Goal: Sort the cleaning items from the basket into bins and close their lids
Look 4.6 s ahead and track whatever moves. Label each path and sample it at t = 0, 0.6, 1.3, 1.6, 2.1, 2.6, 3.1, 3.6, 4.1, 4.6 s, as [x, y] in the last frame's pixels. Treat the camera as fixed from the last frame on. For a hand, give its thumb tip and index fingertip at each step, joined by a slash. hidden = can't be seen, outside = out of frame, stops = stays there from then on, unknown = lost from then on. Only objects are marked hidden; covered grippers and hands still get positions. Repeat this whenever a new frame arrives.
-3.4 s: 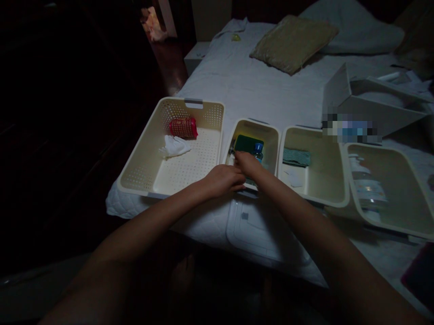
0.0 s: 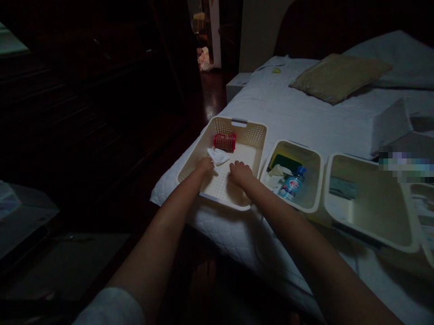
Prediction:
white cloth glove: [218, 157] [226, 158] [227, 161] [227, 160] [225, 161] [229, 167] [227, 170] [227, 164] [227, 169] [226, 170]
left hand: [215, 165]/[217, 164] [226, 157]/[227, 158] [224, 158]/[225, 158] [222, 155]/[225, 155] [221, 156]/[220, 151] [234, 170]/[235, 163] [230, 165]/[232, 166] [225, 159]/[225, 160] [228, 161]/[227, 161] [230, 160]/[229, 161]
right hand: [233, 172]/[232, 169] [230, 161]/[232, 159] [231, 161]/[229, 163] [224, 166]/[226, 160] [233, 164]/[230, 164] [234, 162]/[233, 162] [230, 164]/[230, 164] [231, 160]/[238, 151] [234, 158]/[236, 156] [231, 158]/[234, 155]

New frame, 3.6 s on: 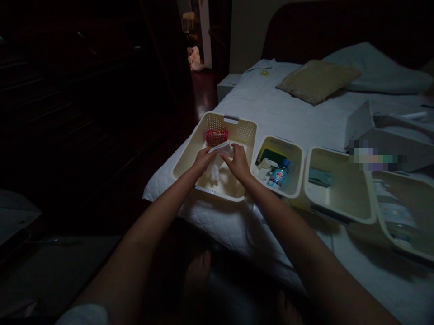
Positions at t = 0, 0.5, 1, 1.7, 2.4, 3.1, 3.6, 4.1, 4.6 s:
right hand: [223, 154]/[228, 145] [225, 151]/[227, 150] [222, 151]/[225, 149] [226, 152]/[225, 149] [227, 151]/[225, 148] [231, 152]/[227, 149] [231, 150]/[229, 152] [225, 154]/[226, 150] [224, 152]/[223, 149]

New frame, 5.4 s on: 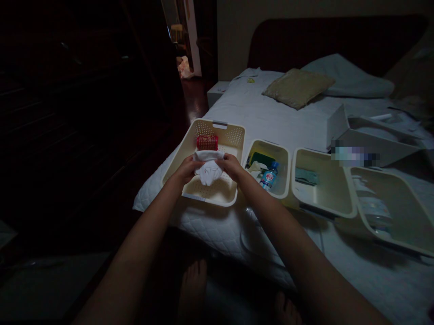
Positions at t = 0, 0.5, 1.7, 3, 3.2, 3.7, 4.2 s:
left hand: [206, 165]/[206, 157] [206, 165]/[206, 155] [204, 165]/[204, 157] [203, 154]/[208, 157] [202, 152]/[209, 157] [204, 165]/[206, 158] [207, 169]/[208, 161]
right hand: [215, 163]/[214, 157] [213, 159]/[212, 156] [219, 149]/[213, 153] [216, 165]/[215, 156] [216, 166]/[214, 159] [216, 161]/[214, 156] [213, 163]/[216, 155]

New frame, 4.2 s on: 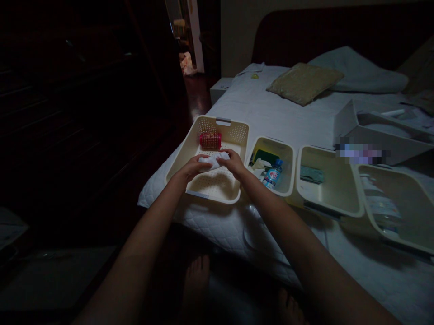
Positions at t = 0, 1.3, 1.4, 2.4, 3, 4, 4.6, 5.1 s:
white cloth glove: [214, 161] [213, 159] [213, 159] [341, 152] outside [394, 205] [399, 214] [400, 216]
left hand: [211, 166]/[212, 158] [211, 160]/[210, 159] [211, 161]/[211, 159] [341, 159]/[333, 160] [423, 215]/[419, 210] [411, 229]/[400, 225] [405, 227]/[403, 220] [339, 182]/[335, 180]
right hand: [217, 160]/[220, 152] [214, 159]/[213, 157] [214, 159]/[213, 157] [350, 147]/[342, 149] outside [401, 203]/[396, 202] [411, 211]/[406, 207] [395, 184]/[390, 184]

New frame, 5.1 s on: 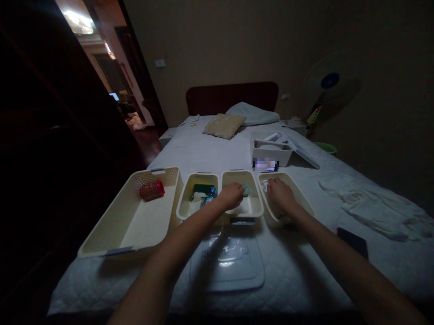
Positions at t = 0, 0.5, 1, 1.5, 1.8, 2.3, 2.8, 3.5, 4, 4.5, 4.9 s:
small red plastic mesh holder: [152, 190] [152, 190] [152, 190] [152, 190] [152, 190] [148, 192] [151, 192] [152, 192] [158, 199] [156, 193] [155, 197]
left hand: [241, 195]/[242, 194] [174, 207]/[175, 205] [142, 218]/[145, 215] [141, 212]/[145, 208] [144, 202]/[148, 196] [143, 205]/[144, 198] [145, 203]/[146, 195] [144, 204]/[146, 200] [149, 206]/[153, 204] [145, 203]/[146, 203] [145, 209]/[152, 207]
right hand: [269, 185]/[270, 185] [195, 201]/[197, 196] [163, 209]/[163, 206] [162, 206]/[162, 203] [161, 205]/[162, 201] [146, 191]/[146, 185] [150, 196]/[151, 184] [147, 200]/[153, 188] [148, 206]/[160, 194] [150, 203]/[157, 191] [148, 212]/[155, 197]

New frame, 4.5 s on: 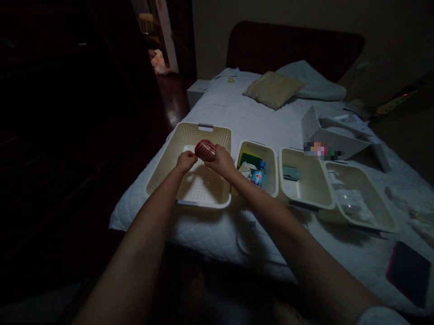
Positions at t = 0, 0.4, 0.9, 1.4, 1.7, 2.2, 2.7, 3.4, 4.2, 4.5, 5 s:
small red plastic mesh holder: [205, 151] [206, 157] [199, 169] [196, 171] [198, 170] [200, 171] [202, 165] [197, 167] [202, 164] [204, 162] [196, 172]
left hand: [198, 159]/[197, 159] [209, 167]/[211, 166] [202, 163]/[203, 163] [198, 163]/[195, 163] [198, 163]/[197, 162] [201, 164]/[200, 161] [203, 164]/[204, 161] [195, 160]/[199, 157] [197, 160]/[201, 161] [201, 162]/[204, 163] [196, 163]/[199, 164]
right hand: [206, 161]/[213, 150] [208, 170]/[213, 156] [204, 182]/[206, 165] [199, 175]/[203, 169] [199, 178]/[202, 166] [201, 181]/[202, 173] [201, 175]/[203, 164] [200, 166]/[201, 166] [202, 167]/[209, 160] [205, 171]/[212, 158] [203, 170]/[205, 168]

